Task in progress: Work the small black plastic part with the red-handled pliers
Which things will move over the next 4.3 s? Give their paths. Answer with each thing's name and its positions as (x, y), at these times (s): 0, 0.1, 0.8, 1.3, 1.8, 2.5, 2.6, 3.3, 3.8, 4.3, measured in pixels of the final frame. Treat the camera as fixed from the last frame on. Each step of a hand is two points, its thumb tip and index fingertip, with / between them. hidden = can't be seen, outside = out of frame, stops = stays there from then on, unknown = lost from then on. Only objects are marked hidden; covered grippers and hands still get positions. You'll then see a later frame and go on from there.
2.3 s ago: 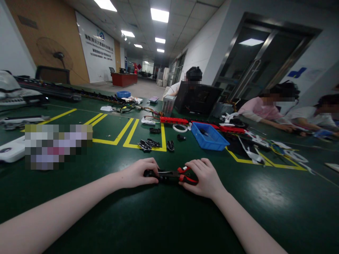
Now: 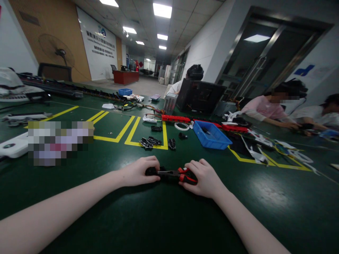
left hand: (159, 179)/(159, 175) (159, 179)/(159, 174) (160, 186)/(166, 170) (159, 184)/(162, 173) (159, 184)/(164, 172) (161, 184)/(163, 172) (161, 185)/(163, 172) (161, 179)/(166, 169) (161, 180)/(168, 166) (160, 188)/(165, 171)
right hand: (181, 181)/(184, 170) (181, 181)/(184, 170) (181, 182)/(183, 168) (180, 181)/(182, 166) (180, 180)/(181, 165) (179, 181)/(182, 167) (179, 181)/(182, 167) (181, 176)/(181, 160) (182, 173)/(179, 160) (179, 177)/(177, 163)

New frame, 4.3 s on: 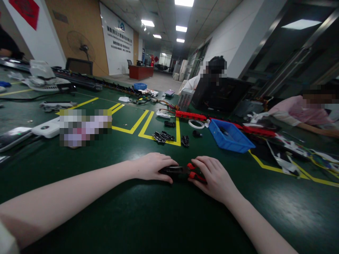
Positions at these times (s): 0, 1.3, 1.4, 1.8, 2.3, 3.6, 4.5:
left hand: (172, 184)/(178, 167) (173, 178)/(178, 167) (173, 178)/(178, 167) (173, 179)/(181, 168) (171, 179)/(185, 165) (172, 177)/(167, 168) (174, 182)/(164, 172)
right hand: (192, 176)/(191, 161) (192, 178)/(192, 166) (193, 177)/(192, 165) (196, 177)/(192, 166) (196, 180)/(192, 169) (202, 172)/(193, 159) (187, 182)/(192, 169)

